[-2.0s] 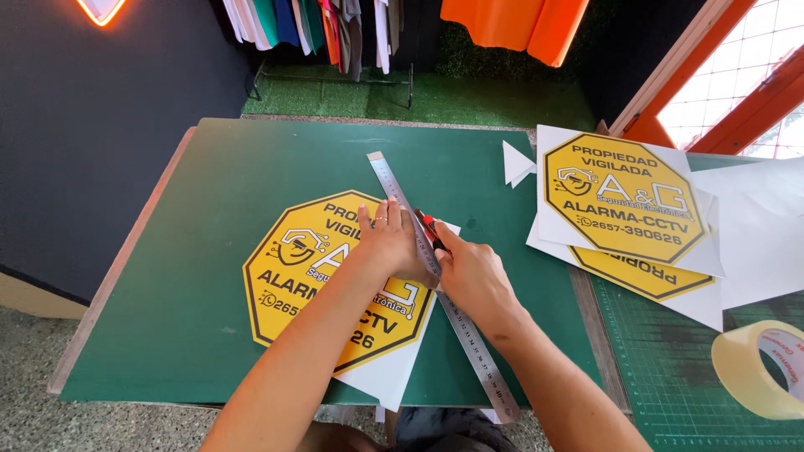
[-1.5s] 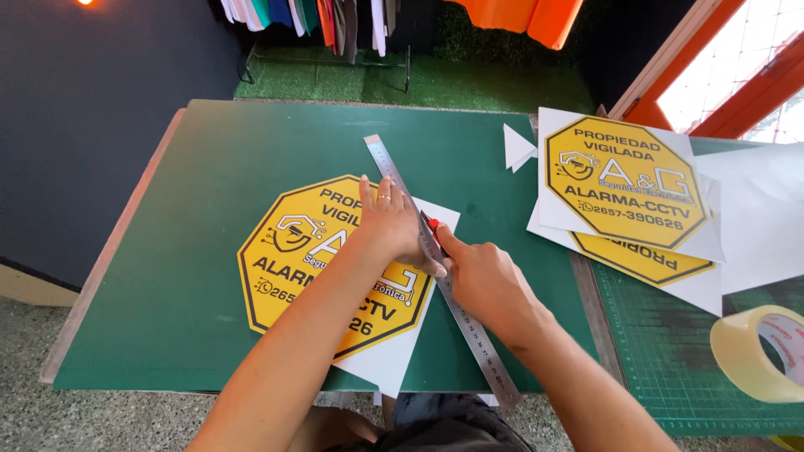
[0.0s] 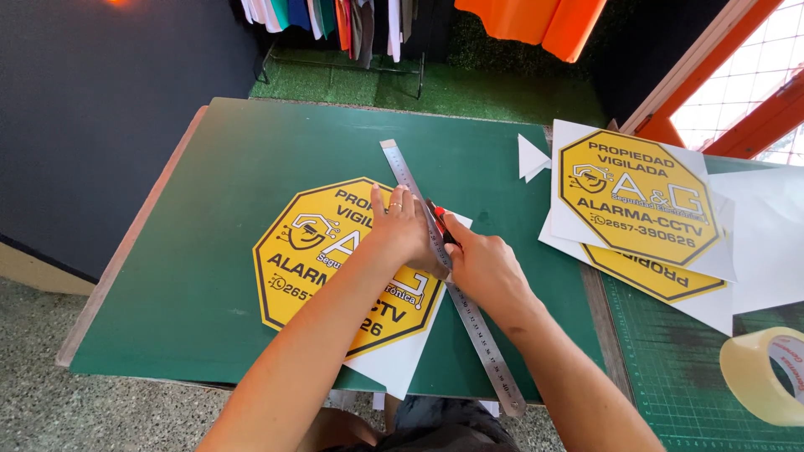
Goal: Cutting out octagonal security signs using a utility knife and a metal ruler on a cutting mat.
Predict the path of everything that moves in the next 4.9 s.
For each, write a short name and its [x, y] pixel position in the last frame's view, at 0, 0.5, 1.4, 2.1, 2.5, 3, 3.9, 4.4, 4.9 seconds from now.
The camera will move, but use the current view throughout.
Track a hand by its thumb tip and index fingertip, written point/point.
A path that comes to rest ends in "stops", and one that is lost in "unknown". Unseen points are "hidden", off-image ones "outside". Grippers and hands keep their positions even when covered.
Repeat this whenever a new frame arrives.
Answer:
red and black utility knife: [450, 235] [466, 261] [452, 234] [453, 239] [484, 294] [502, 291] [450, 235] [475, 283] [503, 313]
left hand: [435, 255]/[418, 202] [454, 282]/[417, 205] [434, 245]/[422, 205] [422, 238]/[424, 201] [450, 283]/[420, 202] [451, 284]/[420, 198] [444, 274]/[418, 206] [450, 280]/[418, 206] [454, 284]/[418, 198]
right hand: [443, 250]/[437, 218] [469, 270]/[451, 241] [447, 249]/[440, 217] [447, 254]/[437, 224] [485, 313]/[470, 267] [509, 314]/[499, 266] [451, 246]/[441, 217] [482, 300]/[464, 261] [508, 332]/[491, 284]

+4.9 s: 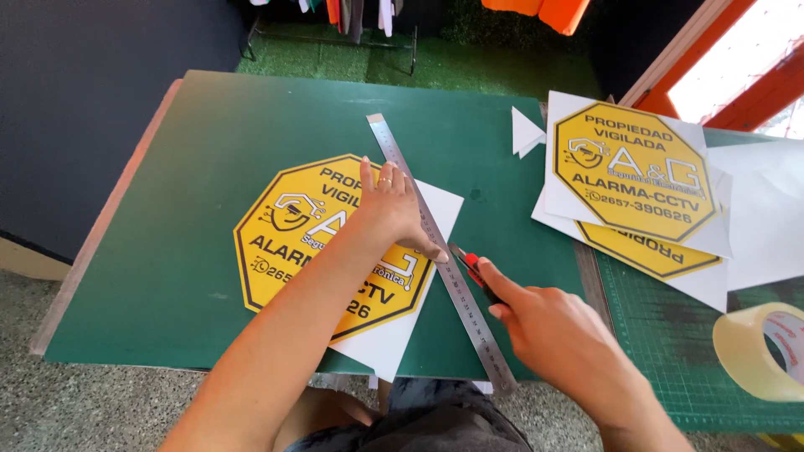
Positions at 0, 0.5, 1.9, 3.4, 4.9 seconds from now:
yellow octagonal security sign: [334, 249] [334, 249] [334, 249] [335, 253] [384, 231]
metal ruler: [438, 249] [437, 250] [438, 247] [434, 236] [519, 219]
red and black utility knife: [492, 291] [438, 211] [484, 291] [585, 291] [585, 291]
left hand: [444, 263]/[408, 174] [436, 251]/[406, 179] [445, 260]/[407, 175] [423, 257]/[381, 177] [467, 283]/[457, 282]
right hand: [499, 310]/[482, 263] [431, 226]/[425, 192] [489, 318]/[469, 269] [470, 364]/[466, 308] [495, 344]/[546, 280]

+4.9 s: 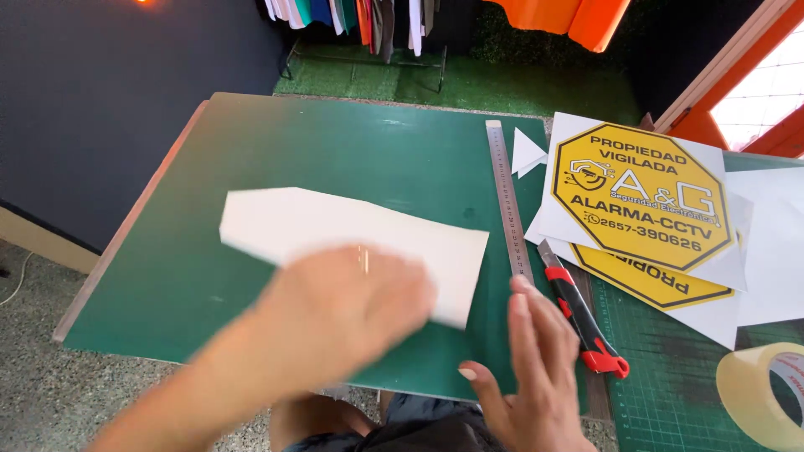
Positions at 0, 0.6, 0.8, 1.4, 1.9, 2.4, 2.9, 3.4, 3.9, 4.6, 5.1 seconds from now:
yellow octagonal security sign: [352, 245] [352, 284] [350, 284] [351, 283] [355, 259] [359, 230] [360, 230] [358, 226] [361, 229] [363, 228] [359, 240]
white triangular offcut: hidden hidden hidden hidden hidden hidden [365, 310] [358, 284] [361, 293] [542, 144] [537, 151]
left hand: [422, 299]/[414, 297] [360, 417]/[379, 384] [365, 427]/[379, 381] [356, 405]/[375, 376] [369, 345]/[374, 333] [369, 313]/[383, 295] [363, 327]/[367, 295] [357, 315]/[340, 269] [362, 325]/[335, 272] [376, 327]/[357, 284] [384, 357]/[352, 295]
right hand: [466, 363]/[516, 301] [398, 395]/[389, 374] [400, 387]/[386, 372] [391, 378]/[382, 371] [392, 342]/[382, 334] [402, 306]/[378, 299] [387, 316]/[370, 303] [368, 289]/[360, 261] [377, 314]/[345, 267] [560, 132]/[563, 130] [532, 145]/[541, 133]

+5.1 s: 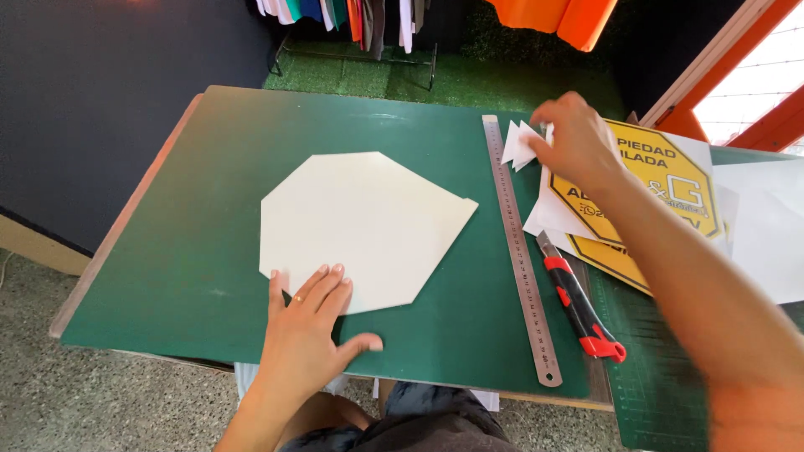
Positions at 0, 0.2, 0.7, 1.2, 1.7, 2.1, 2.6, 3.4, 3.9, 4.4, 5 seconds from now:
yellow octagonal security sign: [354, 230] [339, 283] [260, 205] [325, 254] [329, 250] [336, 240] stops
metal ruler: [516, 241] [516, 241] [516, 241] [510, 257] [526, 253] [434, 253] [424, 253] stops
left hand: [381, 344]/[348, 284] [351, 398]/[329, 342] [159, 113]/[130, 104] [315, 172]/[308, 166] [387, 249]/[323, 181] [380, 260]/[363, 173] [430, 239]/[408, 178] stops
right hand: [523, 136]/[532, 125] [555, 326]/[541, 282] [536, 399]/[528, 347] [523, 391]/[507, 359] [568, 384]/[546, 369] [465, 392]/[457, 369] [466, 393]/[450, 367] [474, 407]/[464, 369] [473, 403]/[461, 367] [471, 405]/[462, 374] [471, 405]/[460, 378]

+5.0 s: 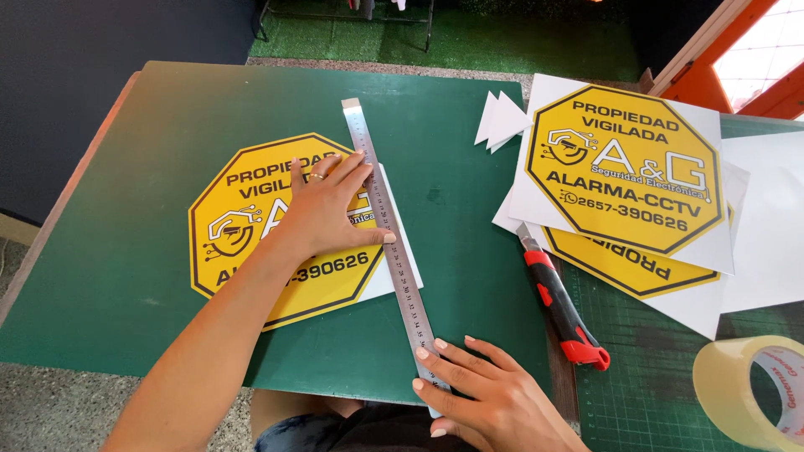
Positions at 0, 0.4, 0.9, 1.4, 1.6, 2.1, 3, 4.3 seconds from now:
metal ruler: [394, 249] [395, 249] [396, 247] [395, 247] [395, 245] [407, 247] stops
red and black utility knife: [558, 300] [558, 300] [558, 300] [558, 300] [558, 300] [558, 277] [417, 200] [415, 198]
left hand: [395, 238]/[372, 167] [394, 239]/[371, 169] [393, 236]/[372, 170] [395, 239]/[373, 170] [401, 247]/[374, 165] [410, 258]/[382, 161] stops
right hand: [426, 426]/[419, 393] [428, 428]/[421, 392] [429, 423]/[420, 390] [430, 424]/[424, 390] [449, 400]/[451, 348] [565, 281]/[563, 261] [410, 209]/[405, 176] [408, 207]/[410, 169]

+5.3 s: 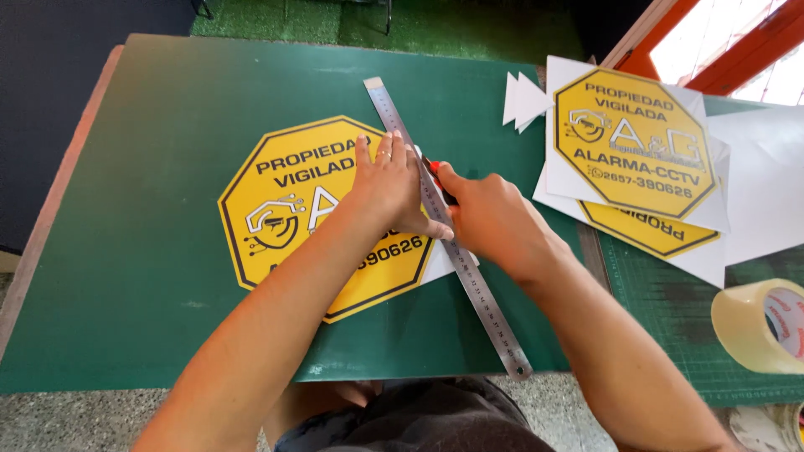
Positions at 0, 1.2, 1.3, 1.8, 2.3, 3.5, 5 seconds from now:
red and black utility knife: [450, 195] [443, 177] [444, 177] [445, 187] [480, 253] [442, 183] [498, 281]
right hand: [449, 208]/[438, 168] [440, 197]/[435, 156] [440, 197]/[436, 157] [442, 196]/[431, 161] [485, 274]/[468, 228] [441, 196]/[435, 162] [503, 309]/[487, 247]

